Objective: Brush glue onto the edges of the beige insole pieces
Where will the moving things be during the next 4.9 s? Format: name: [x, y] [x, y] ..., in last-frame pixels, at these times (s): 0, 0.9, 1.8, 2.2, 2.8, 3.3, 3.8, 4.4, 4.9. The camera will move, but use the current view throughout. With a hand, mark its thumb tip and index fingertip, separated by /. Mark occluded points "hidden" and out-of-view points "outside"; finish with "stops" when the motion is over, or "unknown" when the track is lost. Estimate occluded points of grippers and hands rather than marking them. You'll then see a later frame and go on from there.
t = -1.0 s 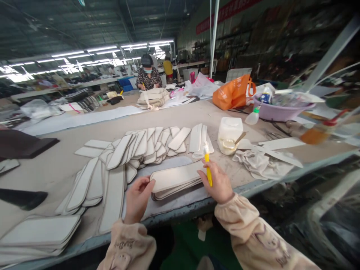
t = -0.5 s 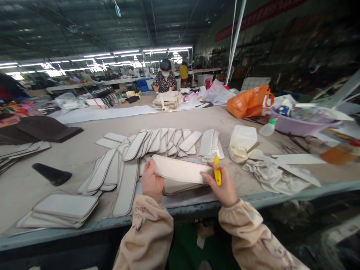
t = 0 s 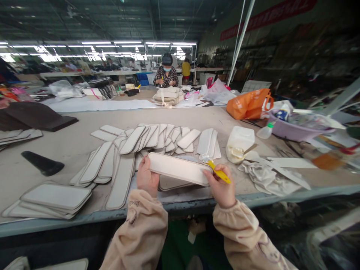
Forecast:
yellow-handled glue brush: [216, 170] [216, 173] [217, 172] [218, 173] [210, 176] [225, 169] [239, 164] [206, 174] [182, 177]
white insole piece with beige border: [179, 169] [181, 172] [177, 169] [179, 172] [172, 177] [143, 145] [135, 143] [126, 141] [126, 141]
left hand: [148, 157]/[147, 156] [150, 157]/[155, 155] [172, 164]/[172, 159] [174, 165]/[170, 162] [143, 161]/[146, 160] [148, 144]/[146, 141] unknown
right hand: [206, 172]/[215, 171] [205, 173]/[214, 172] [208, 172]/[215, 174] [208, 174]/[216, 175] [201, 177]/[208, 179] [217, 171]/[220, 171] [231, 164]/[234, 165] [208, 169]/[201, 173] [183, 172]/[180, 179]

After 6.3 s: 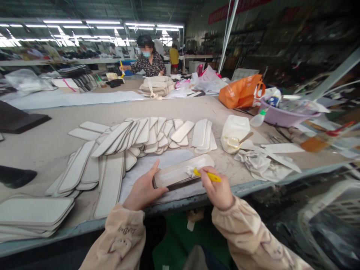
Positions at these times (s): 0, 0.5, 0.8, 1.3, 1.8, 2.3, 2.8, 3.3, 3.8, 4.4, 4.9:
yellow-handled glue brush: [204, 174] [204, 182] [213, 169] [171, 196] [221, 172] [176, 183] [179, 182] [228, 163] [261, 155] [270, 152] [264, 148]
white insole strip: hidden hidden hidden hidden hidden hidden hidden hidden [226, 129] [215, 130] [235, 130]
left hand: [166, 188]/[157, 160] [165, 187]/[156, 160] [165, 188]/[156, 161] [163, 187]/[156, 160] [165, 189]/[156, 160] [165, 192]/[156, 160] [166, 191]/[157, 160] [165, 190]/[157, 161] [183, 142]/[179, 139] [200, 144]/[198, 143] [191, 126]/[189, 130]
right hand: [201, 173]/[198, 175] [203, 179]/[200, 179] [207, 170]/[206, 168] [168, 198]/[164, 197] [215, 169]/[214, 170] [178, 179]/[174, 186] [182, 179]/[177, 180] [228, 158]/[222, 162] [269, 150]/[256, 151] [276, 148]/[264, 150] [258, 150]/[256, 145]

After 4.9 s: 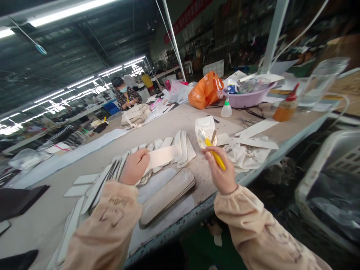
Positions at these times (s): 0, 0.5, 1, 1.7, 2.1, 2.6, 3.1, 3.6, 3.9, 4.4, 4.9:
yellow-handled glue brush: [213, 151] [196, 161] [189, 170] [190, 169] [190, 168] [167, 193] [192, 168] [191, 166] [189, 165] stops
white insole strip: [163, 156] [151, 200] [155, 200] [154, 201] [154, 201] [151, 202] [156, 200] [155, 200] [144, 198] [141, 201] [138, 201]
beige insole piece: [167, 196] [167, 196] hidden hidden hidden hidden hidden hidden [160, 190] [158, 192] [156, 192]
left hand: [148, 154]/[153, 156] [134, 202]/[138, 201] [143, 208]/[141, 208] [143, 209]/[141, 208] [143, 208]/[141, 208] [143, 208]/[141, 208] [143, 208]/[143, 205] [142, 210]/[142, 207] [132, 210]/[129, 209] [124, 206]/[130, 202] [124, 206]/[129, 203]
right hand: [208, 155]/[207, 150] [188, 167]/[194, 165] [185, 175]/[187, 171] [186, 174]/[186, 171] [185, 173]/[187, 170] [167, 202]/[167, 203] [187, 175]/[191, 170] [184, 176]/[189, 169] [178, 175]/[190, 164] [177, 176]/[190, 166] [178, 173]/[190, 168]

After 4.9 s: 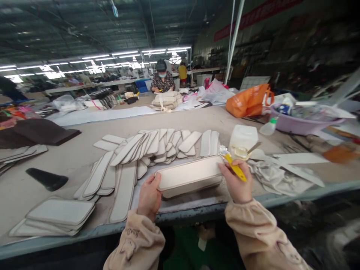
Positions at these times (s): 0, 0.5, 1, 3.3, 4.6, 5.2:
yellow-handled glue brush: [233, 164] [246, 158] [247, 160] [244, 160] [191, 183] [203, 188]
white insole strip: [190, 173] [207, 201] [217, 197] hidden [142, 145] [142, 145]
beige insole piece: [190, 174] [212, 202] [222, 199] hidden hidden hidden
left hand: [162, 173]/[164, 172] [201, 219]/[207, 221] [222, 210]/[223, 219] unknown
right hand: [221, 165]/[232, 165] [233, 161]/[244, 160] [232, 162]/[245, 161] [241, 160]/[241, 160] [189, 179]/[188, 184] [201, 189]/[201, 191]

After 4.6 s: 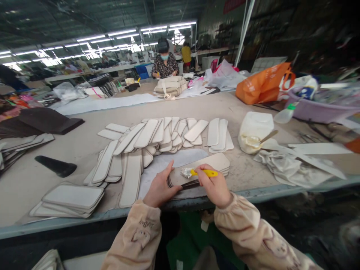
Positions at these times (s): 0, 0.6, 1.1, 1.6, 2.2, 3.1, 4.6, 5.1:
yellow-handled glue brush: [200, 173] [212, 177] [199, 182] [208, 184] [219, 173] [220, 180] hidden hidden
right hand: [198, 169]/[196, 174] [210, 179]/[210, 181] [199, 180]/[196, 184] [204, 184]/[201, 184] [215, 173]/[214, 172] [216, 179]/[213, 179] unknown

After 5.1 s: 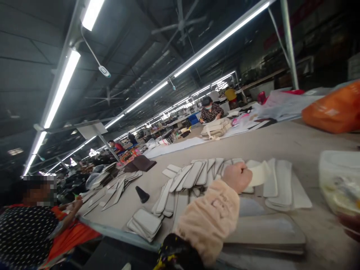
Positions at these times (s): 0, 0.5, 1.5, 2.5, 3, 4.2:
yellow-handled glue brush: hidden [340, 230] [304, 213] [298, 222] [301, 223] [266, 221]
white insole strip: [256, 175] [253, 227] [245, 214] [248, 225] [251, 226] [242, 227]
left hand: [246, 172]/[250, 175] [219, 221]/[222, 224] [210, 211]/[212, 210] [216, 221]/[215, 217] [215, 227]/[213, 219] [217, 224]/[214, 217]

